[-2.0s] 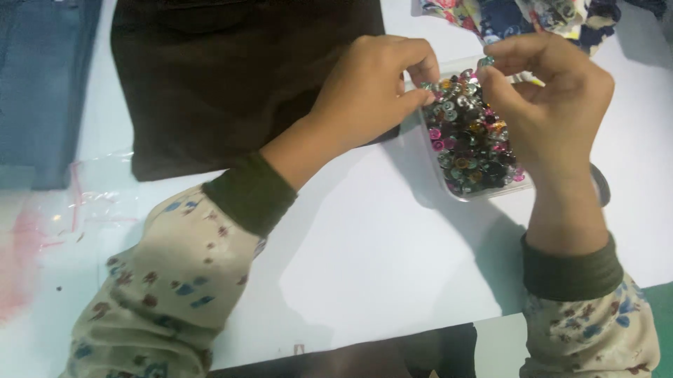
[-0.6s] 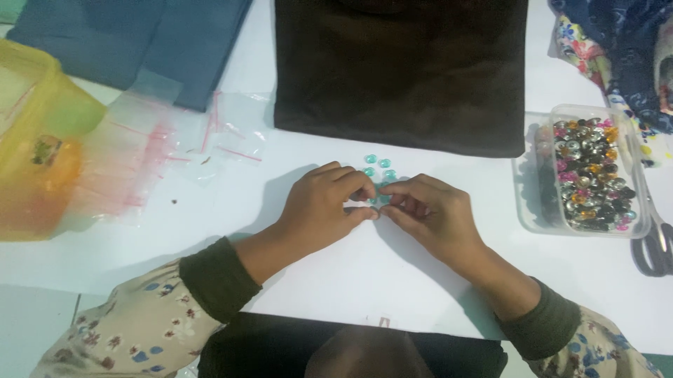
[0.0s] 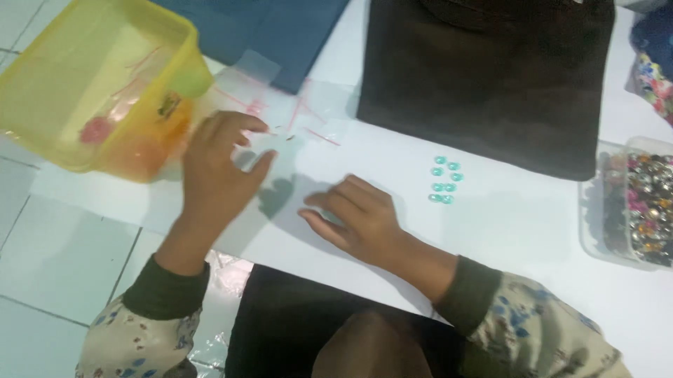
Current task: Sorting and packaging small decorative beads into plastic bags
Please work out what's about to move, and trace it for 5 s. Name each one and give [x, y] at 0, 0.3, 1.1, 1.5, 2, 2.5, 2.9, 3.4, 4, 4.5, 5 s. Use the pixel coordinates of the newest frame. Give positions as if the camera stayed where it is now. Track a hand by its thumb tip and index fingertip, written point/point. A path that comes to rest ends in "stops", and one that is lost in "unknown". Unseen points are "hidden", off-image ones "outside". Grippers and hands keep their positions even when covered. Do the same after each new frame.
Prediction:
small clear zip bag with red seal: hidden hidden [241, 117] [236, 123] [237, 124] [412, 119] [452, 114] [430, 153] [432, 145] [436, 142] [429, 141]
left hand: [271, 152]/[264, 132] [219, 121]/[221, 97] [227, 127]/[227, 92] [221, 133]/[211, 83] [244, 111]/[222, 84] [415, 119]/[414, 107] [463, 114]/[450, 114] [458, 183]/[418, 148] [447, 177]/[448, 125] [450, 172]/[443, 123] [448, 171]/[444, 121]
right hand: [301, 211]/[304, 204] [257, 129]/[244, 118] [257, 125]/[231, 109] [247, 123]/[242, 124] [270, 111]/[262, 110] [442, 112]/[434, 103] [479, 117]/[503, 87] [440, 153]/[449, 147] [440, 154]/[446, 152] [438, 155]/[446, 152] [441, 162]/[445, 158]

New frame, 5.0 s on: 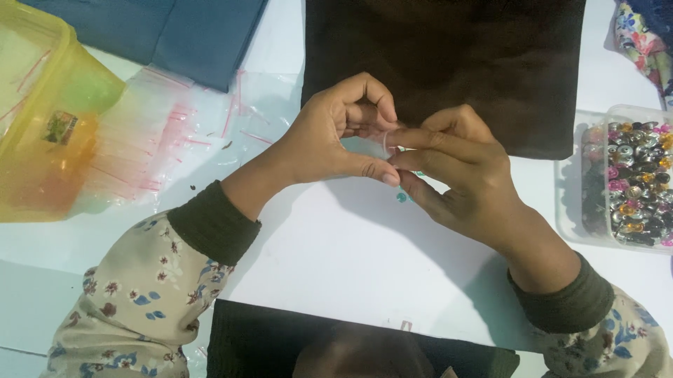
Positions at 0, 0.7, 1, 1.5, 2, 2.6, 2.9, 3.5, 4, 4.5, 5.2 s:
small clear zip bag with red seal: [372, 146] [366, 145] [374, 151] [387, 174] [371, 131] [375, 144] [392, 175] [375, 143] [383, 160] [376, 140] [377, 144]
teal bead: [402, 196] [402, 196] [402, 196] hidden hidden hidden [416, 182] hidden hidden hidden hidden
teal bead: [412, 198] [413, 199] [414, 197] [407, 185] hidden hidden hidden hidden hidden hidden hidden
left hand: [397, 182]/[386, 122] [388, 182]/[374, 125] [392, 189]/[378, 134] [410, 215]/[405, 157] [395, 160]/[375, 109] [402, 178]/[387, 124] [416, 211]/[414, 154] [401, 171]/[385, 118] [410, 194]/[403, 136] [398, 167]/[383, 112] [401, 173]/[389, 113]
right hand: [390, 169]/[394, 165] [410, 210]/[408, 196] [416, 203]/[413, 194] [415, 188]/[425, 180] [398, 205]/[396, 195] [417, 189]/[419, 183] [425, 183]/[429, 177] [404, 191]/[403, 185] [432, 174]/[435, 177] [420, 174]/[420, 170] [428, 174]/[423, 169]

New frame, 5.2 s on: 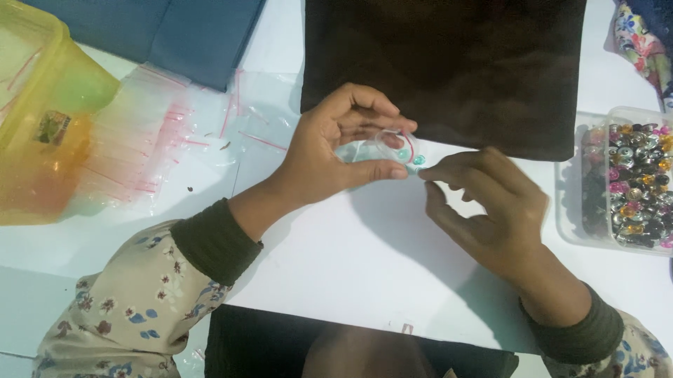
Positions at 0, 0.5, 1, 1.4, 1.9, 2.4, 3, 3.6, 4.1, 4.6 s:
small clear zip bag with red seal: [379, 148] [386, 166] [381, 151] [380, 152] [393, 175] [381, 148] [391, 174] [381, 148] [391, 168] [382, 151]
left hand: [403, 178]/[391, 117] [412, 196]/[409, 139] [404, 182]/[394, 123] [404, 184]/[394, 123] [419, 208]/[418, 149] [405, 174]/[392, 119] [418, 207]/[415, 148] [406, 175]/[391, 122] [417, 197]/[411, 140] [408, 176]/[395, 121]
right hand: [429, 178]/[425, 173] [452, 157]/[446, 160] [425, 181]/[427, 172] [432, 181]/[431, 174] [449, 169]/[452, 170] [404, 183]/[404, 176] [437, 178]/[438, 181] [415, 169]/[420, 157] [445, 166]/[452, 168] [429, 164]/[424, 143]

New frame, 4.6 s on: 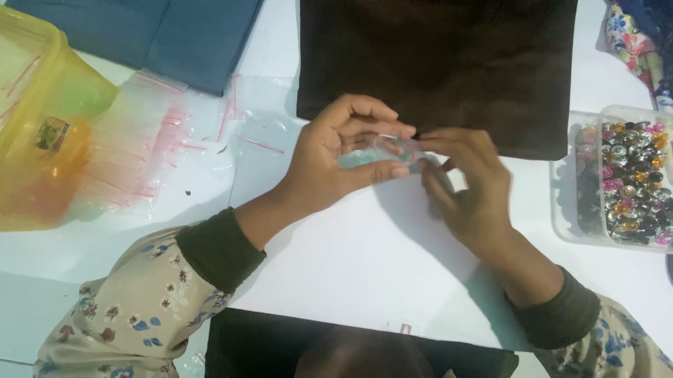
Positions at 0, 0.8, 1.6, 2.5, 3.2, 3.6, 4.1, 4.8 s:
small clear zip bag with red seal: [379, 151] [395, 165] [404, 175] [367, 188] outside outside [48, 104] hidden
left hand: [404, 175]/[391, 121] [415, 195]/[409, 130] [420, 193]/[432, 151] [360, 166]/[368, 166] outside outside outside/[19, 100] outside
right hand: [426, 164]/[420, 143] [458, 157]/[461, 161] [425, 185]/[428, 171] [387, 166]/[384, 164] outside outside [87, 73]/[77, 81] [33, 72]/[30, 76]

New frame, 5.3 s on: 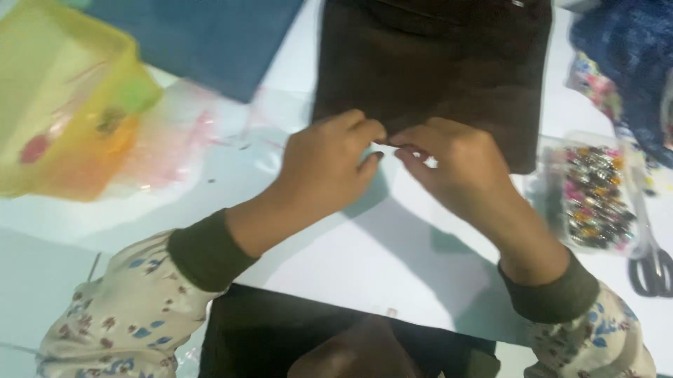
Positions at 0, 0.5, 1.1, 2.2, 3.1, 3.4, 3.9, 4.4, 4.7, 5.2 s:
left hand: [371, 157]/[380, 141] [562, 198]/[571, 198] [568, 198]/[583, 190] [590, 169]/[585, 172] [589, 225]/[611, 216] [596, 213]/[620, 205] [618, 235]/[615, 238] [614, 240]/[605, 236] [610, 245]/[602, 239] [641, 223]/[643, 212]
right hand: [401, 153]/[394, 141] [621, 204]/[620, 184] [609, 226]/[601, 194] [615, 192]/[606, 169] [670, 246]/[621, 233] [633, 241]/[618, 232] [663, 239]/[647, 210] outside/[662, 213] [672, 236]/[666, 210] [669, 229]/[666, 209]

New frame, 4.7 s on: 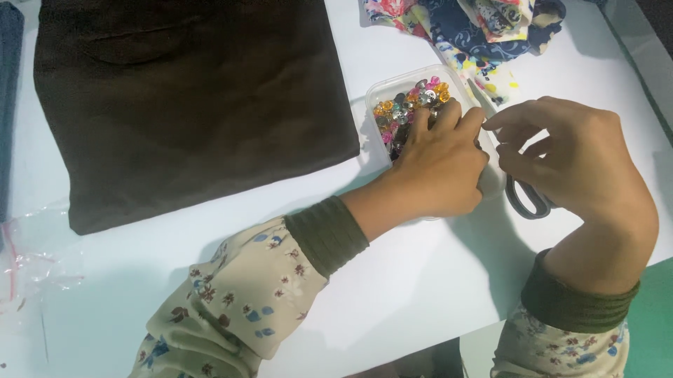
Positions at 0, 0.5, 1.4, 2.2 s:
teal bead: hidden [469, 157] [202, 236] hidden
left hand: [470, 188]/[467, 180] [470, 166]/[465, 154] [200, 242]/[193, 233] [243, 240]/[236, 227]
right hand: [515, 156]/[495, 131] [502, 156]/[489, 136] [215, 242]/[205, 234] [270, 214]/[238, 199]

